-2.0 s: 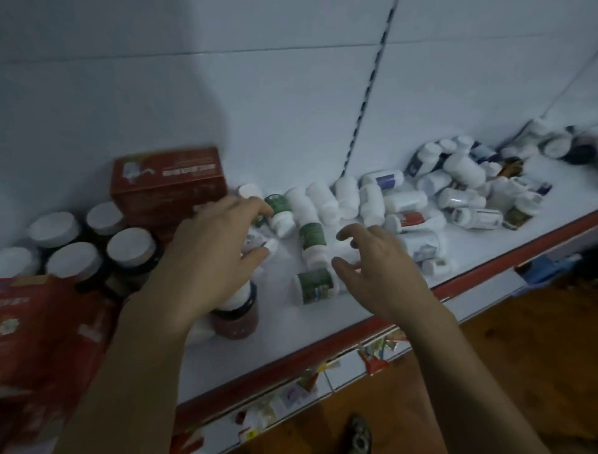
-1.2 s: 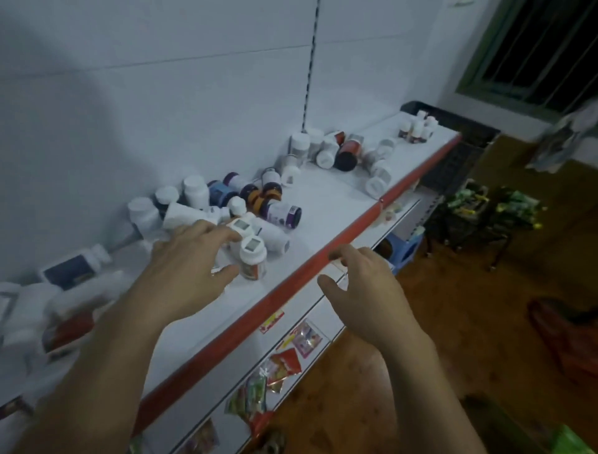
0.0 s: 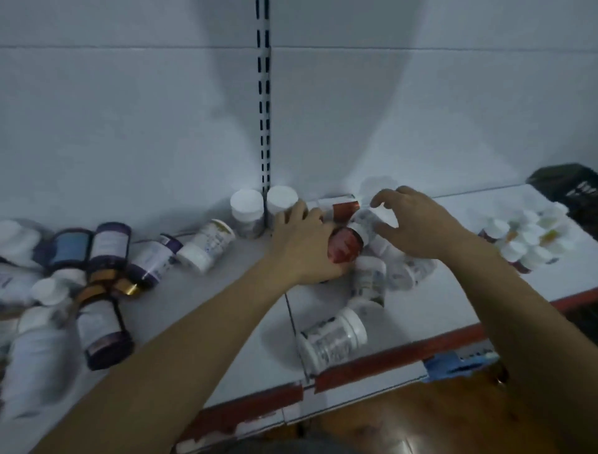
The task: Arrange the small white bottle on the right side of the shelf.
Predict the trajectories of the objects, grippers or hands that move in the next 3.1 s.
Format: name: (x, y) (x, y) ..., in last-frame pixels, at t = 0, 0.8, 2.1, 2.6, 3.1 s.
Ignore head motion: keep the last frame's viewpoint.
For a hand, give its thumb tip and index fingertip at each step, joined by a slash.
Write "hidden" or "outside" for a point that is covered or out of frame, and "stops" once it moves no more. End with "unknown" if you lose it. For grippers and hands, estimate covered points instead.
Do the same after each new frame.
dark bottle with red label and white cap: (348, 242) (298, 245) hidden hidden hidden
white bottle with red label: (335, 208) (314, 228) hidden hidden hidden
left hand: (354, 266)/(337, 227) (301, 262)/(273, 235) unknown
right hand: (372, 222)/(372, 205) (324, 236)/(313, 212) unknown

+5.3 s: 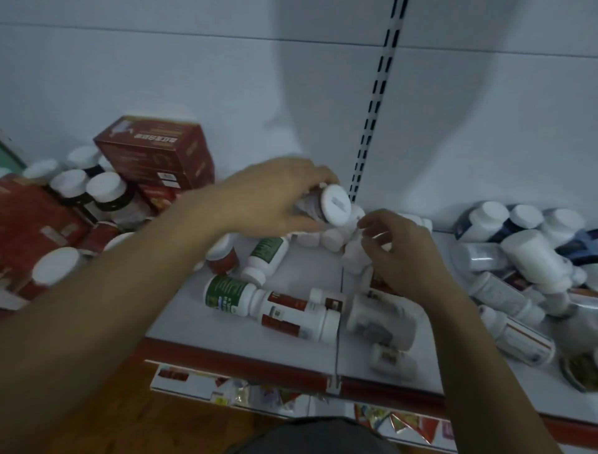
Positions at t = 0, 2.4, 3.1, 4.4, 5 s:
white bottle with shiny red label: hidden (437, 208) outside (356, 279) (335, 275)
white bottle with green label: hidden (534, 294) outside hidden hidden
white jar with stickered lid: (324, 204) hidden hidden hidden (296, 251)
left hand: (325, 227)/(332, 187) (449, 212)/(430, 185) outside (384, 269)/(349, 246) (274, 261)/(272, 224)
right hand: (365, 238)/(358, 227) (557, 296)/(596, 276) outside (441, 283)/(432, 261) (307, 214)/(300, 197)

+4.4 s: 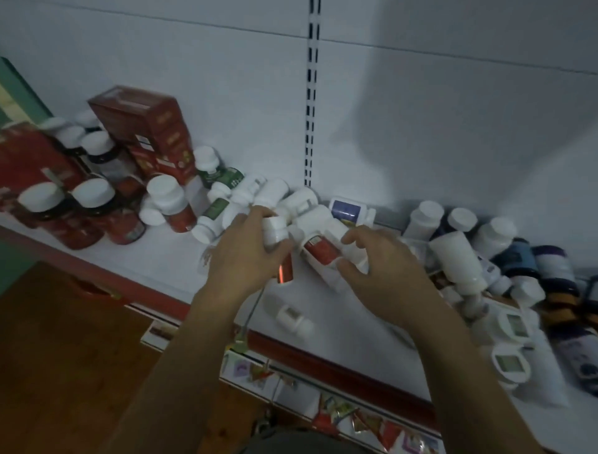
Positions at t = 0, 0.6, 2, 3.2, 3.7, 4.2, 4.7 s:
white bottle with green label: hidden hidden (461, 256) (577, 384) stops
left hand: (294, 239)/(274, 217) (219, 225)/(226, 194) (486, 203)/(469, 225) outside outside outside outside
right hand: (341, 259)/(343, 240) (249, 186)/(247, 171) outside outside outside outside outside

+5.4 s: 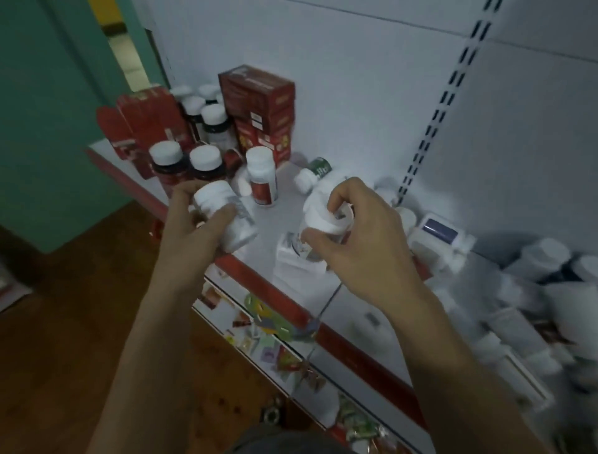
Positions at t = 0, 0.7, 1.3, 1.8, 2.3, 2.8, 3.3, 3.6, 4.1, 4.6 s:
white bottle with red label: (262, 175) (262, 175) (262, 175) (263, 169) (259, 165) (256, 160) stops
white bottle with shiny red label: (352, 247) (352, 247) (352, 247) (352, 247) (352, 247) (352, 247) (352, 247) (352, 247) (347, 243) (359, 227)
white jar with printed label: (226, 215) (238, 194) stops
white jar with printed label: (325, 217) (289, 205) (289, 205) (289, 205) (289, 205) (282, 197) (289, 191) (279, 181) stops
white jar with black text label: (301, 253) (301, 253) (301, 253) (301, 253) (301, 253) (301, 253) (301, 253) (305, 251) (310, 225) (298, 217)
left hand: (233, 200)/(214, 184) (244, 173)/(240, 156) (239, 168)/(244, 160) (261, 161)/(265, 141) (297, 170)/(306, 155) (285, 202)/(306, 183) (296, 201)/(304, 181) (306, 240)/(316, 220) (301, 232)/(317, 208) (301, 217)/(311, 190)
right hand: (306, 235)/(332, 214) (294, 160)/(291, 152) (254, 165)/(251, 161) (278, 171)/(282, 166) (331, 197)/(322, 172) (309, 216)/(309, 177) (316, 217)/(319, 180) (363, 220)/(346, 205) (355, 252)/(348, 216) (346, 230)/(365, 201)

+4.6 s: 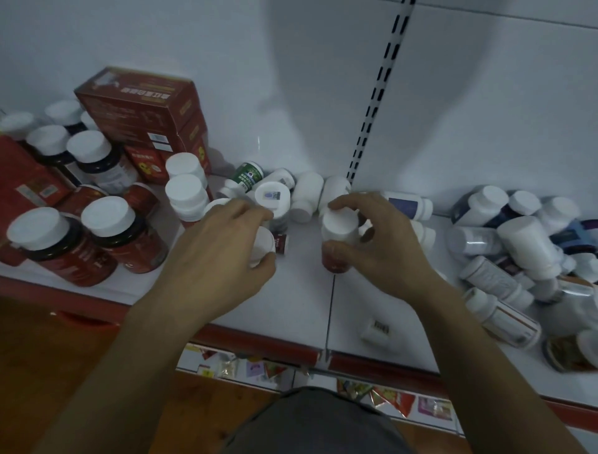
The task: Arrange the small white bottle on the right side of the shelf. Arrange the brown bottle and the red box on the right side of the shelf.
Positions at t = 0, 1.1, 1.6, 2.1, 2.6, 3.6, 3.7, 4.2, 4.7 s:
white jar with black text label: (260, 245) (222, 249) (213, 248) stops
small white bottle with yellow label: (383, 334) (383, 334) (383, 334) (387, 337) (579, 329) outside outside outside outside
small white bottle with dark red label: (279, 243) (260, 241) (269, 237) (455, 226) outside outside outside outside outside
left hand: (272, 251)/(270, 214) (222, 267)/(233, 232) (250, 293)/(254, 293) (405, 350)/(420, 326) outside outside outside outside outside
right hand: (326, 246)/(334, 208) (269, 238)/(259, 229) (274, 240)/(267, 229) (446, 242)/(460, 208) outside outside outside outside outside

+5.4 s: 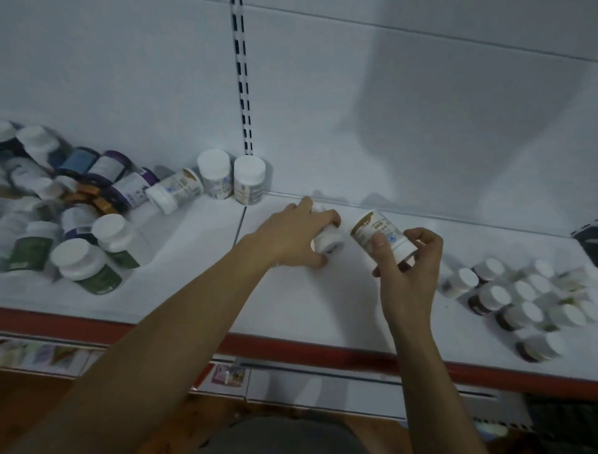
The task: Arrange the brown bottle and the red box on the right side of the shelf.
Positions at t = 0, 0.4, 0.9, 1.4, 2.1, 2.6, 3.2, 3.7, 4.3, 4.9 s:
white jar with gold-trimmed label: (383, 239) (245, 168) outside outside outside stops
white jar with black text label: (200, 230) (74, 202) outside outside outside stops
white jar with stickered lid: (326, 234) (41, 119) outside outside hidden hidden hidden hidden outside outside
white jar with gold-trimmed label: (175, 190) (175, 190) (175, 190) (175, 190) (175, 190) (175, 190) (185, 189) (95, 143) outside outside
white jar with plain lid: (216, 172) (216, 172) (216, 172) (216, 172) (216, 172) (216, 172) (217, 164) (174, 141) outside outside
white jar with plain lid: (249, 179) (249, 179) (249, 179) (249, 179) (249, 179) (249, 179) (254, 163) (209, 141) outside outside
left hand: (327, 260)/(336, 220) (28, 108)/(95, 134) outside outside outside outside/(16, 107) (173, 204)/(190, 174) (95, 167)/(102, 113) outside outside
right hand: (380, 237)/(405, 235) (229, 168)/(264, 128) outside outside outside (44, 176)/(67, 145) (186, 163)/(231, 155) (146, 133)/(187, 120) outside outside

